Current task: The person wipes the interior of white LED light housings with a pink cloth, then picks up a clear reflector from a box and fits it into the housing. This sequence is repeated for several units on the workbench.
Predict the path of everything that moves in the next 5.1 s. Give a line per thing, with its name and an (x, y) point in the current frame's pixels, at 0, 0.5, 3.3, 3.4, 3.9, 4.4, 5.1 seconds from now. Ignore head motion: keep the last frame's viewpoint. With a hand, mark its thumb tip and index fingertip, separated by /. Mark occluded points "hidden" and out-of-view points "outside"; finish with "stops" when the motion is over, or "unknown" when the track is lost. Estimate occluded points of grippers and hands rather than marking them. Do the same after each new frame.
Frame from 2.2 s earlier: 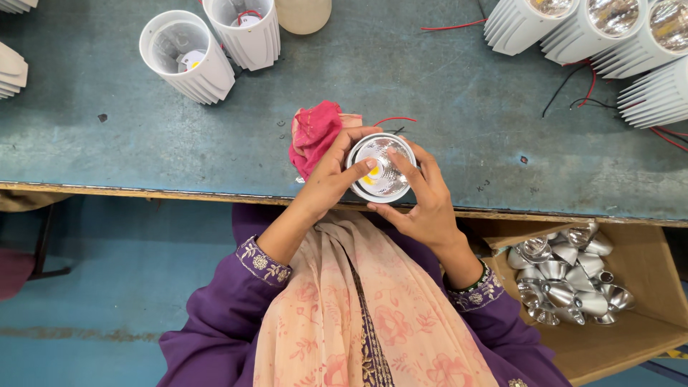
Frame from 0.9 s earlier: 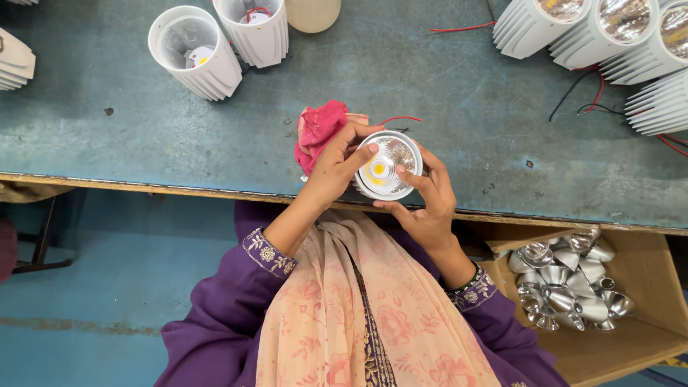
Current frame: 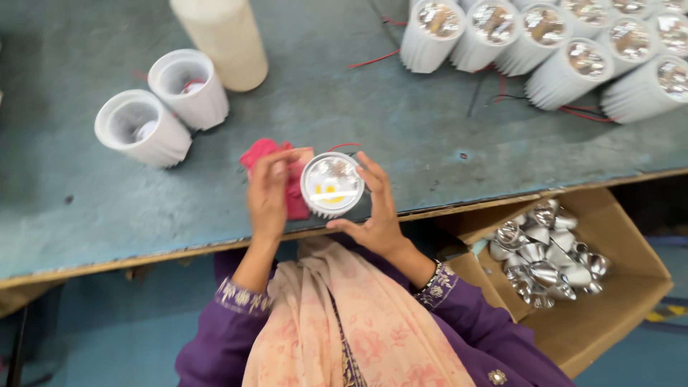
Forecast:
white finned LED housing with reflector: (331, 186) (367, 162) (473, 122) stops
pink cloth: (275, 172) (275, 172) (275, 172) (275, 172) (279, 185) (261, 199) (260, 205)
left hand: (279, 167)/(290, 160) (263, 182)/(256, 179) (77, 318)/(44, 301) (37, 315)/outside (262, 168)/(250, 157) (198, 222)/(196, 203) (230, 217)/(232, 209)
right hand: (327, 226)/(359, 167) (351, 190)/(389, 136) (461, 184)/(489, 162) (456, 181)/(483, 157) (312, 191)/(313, 172) (302, 199)/(301, 180) (264, 227)/(261, 200)

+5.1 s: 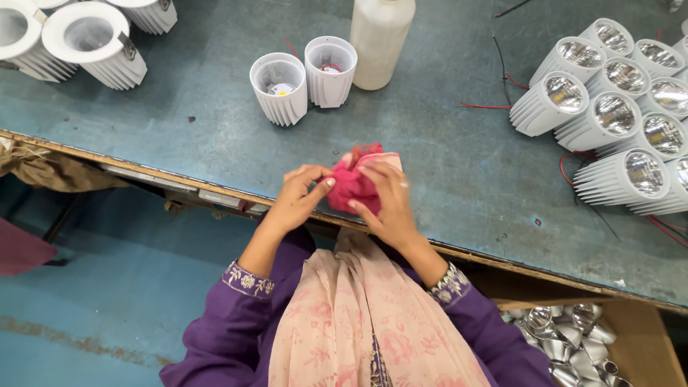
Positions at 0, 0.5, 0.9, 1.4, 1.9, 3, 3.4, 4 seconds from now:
white finned LED housing: (279, 88) (279, 88) (279, 88) (279, 88) (279, 88) (279, 88) (285, 82) (398, 193)
pink cloth: (360, 181) (352, 181) (316, 203) (324, 212) (356, 218) (317, 219) (237, 195) (330, 192)
translucent white plastic bottle: (380, 38) (380, 38) (380, 38) (389, 36) (425, 115) (464, 100) stops
left hand: (331, 180)/(332, 175) (329, 181)/(336, 184) (302, 170)/(307, 156) (308, 190)/(321, 177) (358, 193)/(368, 181) (284, 193)/(288, 173) (220, 191)/(226, 172) (363, 212)/(357, 180)
right hand: (357, 200)/(366, 176) (360, 191)/(363, 188) (379, 74)/(422, 41) (372, 52)/(419, 13) (405, 135)/(420, 110) (437, 110)/(506, 86) (293, 121)/(305, 83) (398, 223)/(415, 208)

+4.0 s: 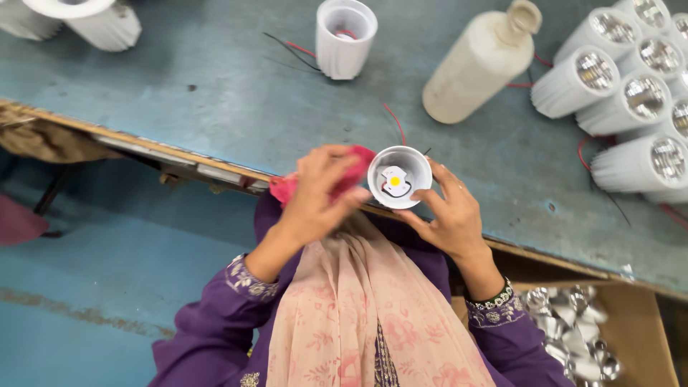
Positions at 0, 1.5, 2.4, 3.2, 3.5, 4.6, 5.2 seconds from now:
white finned LED housing: (400, 178) (420, 191) (416, 189) (414, 187) (428, 179) (376, 174) (422, 188)
pink cloth: (328, 177) (403, 204) (381, 213) (342, 185) (340, 154) (335, 159) (356, 177)
shiny silver cone reflector: hidden hidden hidden hidden hidden (541, 288) (530, 307)
left hand: (363, 199)/(357, 165) (405, 241)/(406, 193) (394, 232)/(400, 186) (284, 139)/(319, 120) (365, 167)/(318, 99) (379, 210)/(324, 148) (411, 223)/(396, 156)
right hand: (399, 208)/(418, 193) (383, 207)/(430, 169) (380, 207)/(427, 167) (382, 209)/(427, 165) (387, 207)/(439, 162) (525, 281)/(554, 284) (534, 303)/(544, 301)

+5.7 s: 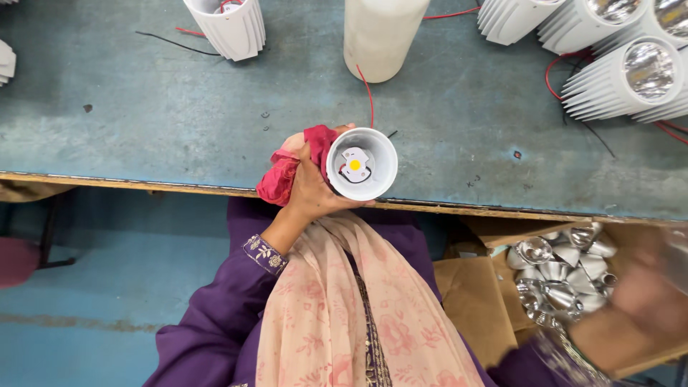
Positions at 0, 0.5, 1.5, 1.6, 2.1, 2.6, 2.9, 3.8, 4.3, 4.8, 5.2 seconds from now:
pink cloth: (292, 164) (293, 163) (290, 163) (289, 162) (303, 146) (304, 147) (303, 146) (302, 153) stops
shiny silver cone reflector: (669, 258) (356, 162) (356, 162) (358, 162) (361, 165) (363, 164) (362, 162) stops
left hand: (371, 201)/(341, 132) (369, 196)/(324, 133) (369, 196)/(317, 130) (363, 202)/(316, 129) (341, 151)/(320, 114) (342, 147)/(323, 115) (346, 143)/(326, 113) (339, 143)/(328, 121) (335, 139)/(320, 118) (336, 141)/(319, 118) (337, 144)/(322, 121)
right hand: (642, 250)/(681, 195) (342, 195)/(355, 122) (351, 203)/(367, 145) (350, 205)/(368, 149) (346, 202)/(374, 160) (350, 199)/(376, 165) (348, 199)/(377, 166) (346, 197)/(372, 155) (570, 344)/(640, 269) (564, 347)/(633, 278) (471, 261)/(521, 198)

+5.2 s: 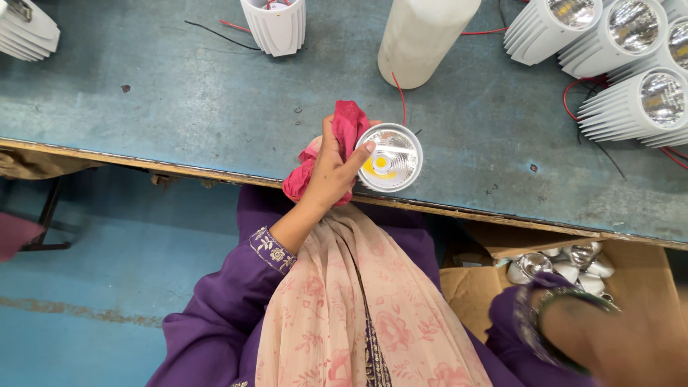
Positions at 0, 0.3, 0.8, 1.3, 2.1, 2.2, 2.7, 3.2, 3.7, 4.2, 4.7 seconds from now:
white finned LED housing: (388, 158) (384, 159) (379, 163) (377, 165) (378, 162) (379, 162) (380, 161) (380, 160) (370, 168) (367, 157) (371, 147)
shiny silver cone reflector: (389, 158) (383, 159) (379, 163) (376, 165) (378, 162) (378, 161) (380, 160) (380, 159) (370, 167) (366, 156) (370, 146)
left hand: (370, 143)/(356, 120) (372, 146)/(356, 121) (374, 157)/(355, 123) (373, 166)/(349, 125) (368, 159)/(347, 127) (367, 159)/(346, 127) (366, 159)/(347, 127) (372, 151)/(354, 116) (371, 149)/(349, 123) (357, 139)/(340, 115) (362, 142)/(348, 118)
right hand: (528, 254)/(582, 197) (389, 200)/(406, 166) (382, 198)/(399, 158) (370, 204)/(395, 156) (369, 196)/(403, 161) (370, 196)/(399, 161) (369, 197)/(393, 156) (361, 194)/(391, 159) (360, 200)/(380, 170) (364, 196)/(395, 161) (364, 202)/(395, 165)

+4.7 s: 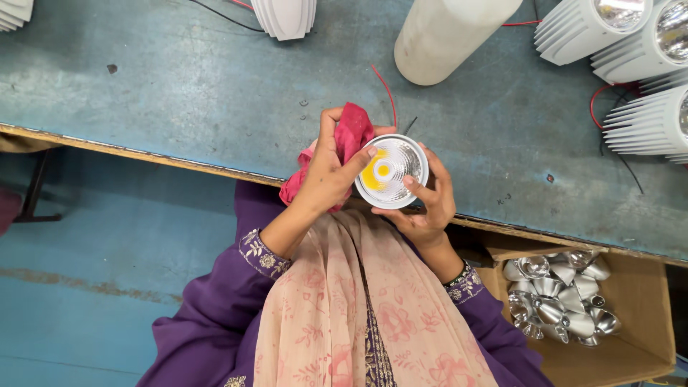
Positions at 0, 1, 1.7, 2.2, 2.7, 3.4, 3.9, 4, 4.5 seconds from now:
white finned LED housing: (391, 171) (533, 145) (620, 101) (632, 99) stops
white finned LED housing: (285, 16) (285, 16) (285, 16) outside (371, 177) (372, 180) (372, 179) (372, 180) (370, 184)
pink cloth: (333, 152) (326, 162) (310, 166) (262, 73) (307, 184) (302, 161) stops
shiny silver cone reflector: (391, 171) (542, 138) (642, 91) (657, 92) stops
left hand: (373, 146)/(358, 117) (318, 112)/(315, 104) (300, 114)/(297, 107) (286, 26)/outside (353, 219)/(349, 175) (364, 239)/(359, 179) (372, 230)/(361, 178) (372, 229)/(360, 180) (372, 242)/(368, 191)
right hand: (371, 211)/(408, 175) (450, 155)/(512, 138) (556, 121)/(624, 103) (424, 184)/(450, 164) (349, 207)/(391, 145) (352, 196)/(398, 155) stops

